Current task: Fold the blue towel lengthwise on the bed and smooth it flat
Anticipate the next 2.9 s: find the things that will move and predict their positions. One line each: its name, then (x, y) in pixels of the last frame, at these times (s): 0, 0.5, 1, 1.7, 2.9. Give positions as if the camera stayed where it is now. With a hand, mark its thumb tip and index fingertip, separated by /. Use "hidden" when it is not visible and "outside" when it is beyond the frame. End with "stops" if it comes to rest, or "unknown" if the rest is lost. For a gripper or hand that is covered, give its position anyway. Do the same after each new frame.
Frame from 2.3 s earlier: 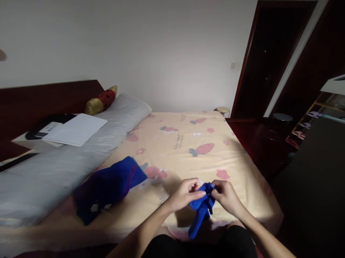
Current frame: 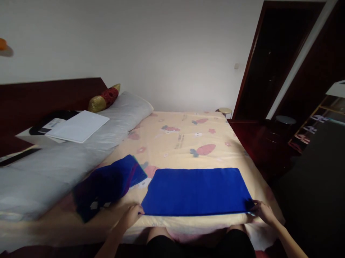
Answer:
right hand: (256, 211)/(250, 210) (256, 206)/(252, 208) (195, 186)/(194, 177) (235, 173)/(236, 170) (200, 174)/(200, 168)

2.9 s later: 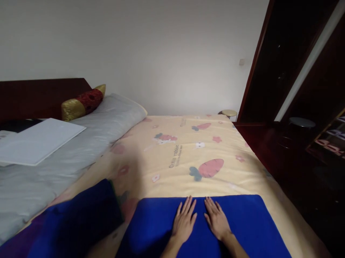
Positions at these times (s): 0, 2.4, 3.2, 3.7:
left hand: (193, 213)/(194, 199) outside/(149, 243) unknown
right hand: (207, 214)/(206, 200) outside/(260, 241) (249, 239)/(249, 221) (233, 212)/(233, 198)

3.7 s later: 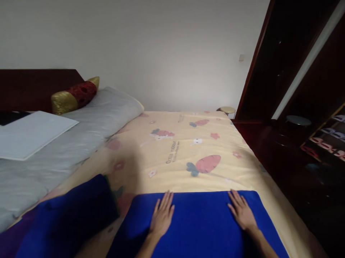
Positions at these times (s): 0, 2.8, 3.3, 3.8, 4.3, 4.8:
blue towel: (198, 226) (197, 228) (196, 224) (204, 224) outside outside
left hand: (173, 207)/(173, 194) (196, 194)/(200, 194) (194, 189)/(196, 188) (150, 174)/(149, 176) outside outside

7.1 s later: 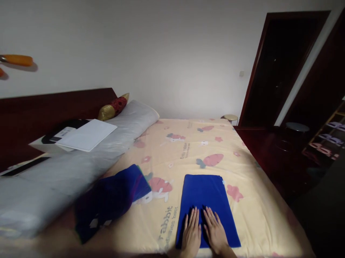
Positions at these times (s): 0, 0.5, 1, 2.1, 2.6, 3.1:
left hand: (196, 226)/(200, 211) (197, 226)/(199, 211) (198, 225)/(199, 210) (187, 216)/(187, 203) (195, 202)/(196, 191) (193, 182)/(192, 174)
right hand: (205, 225)/(204, 211) (204, 229)/(204, 212) (205, 228)/(205, 211) (217, 215)/(215, 205) (216, 191)/(217, 182) (205, 186)/(206, 177)

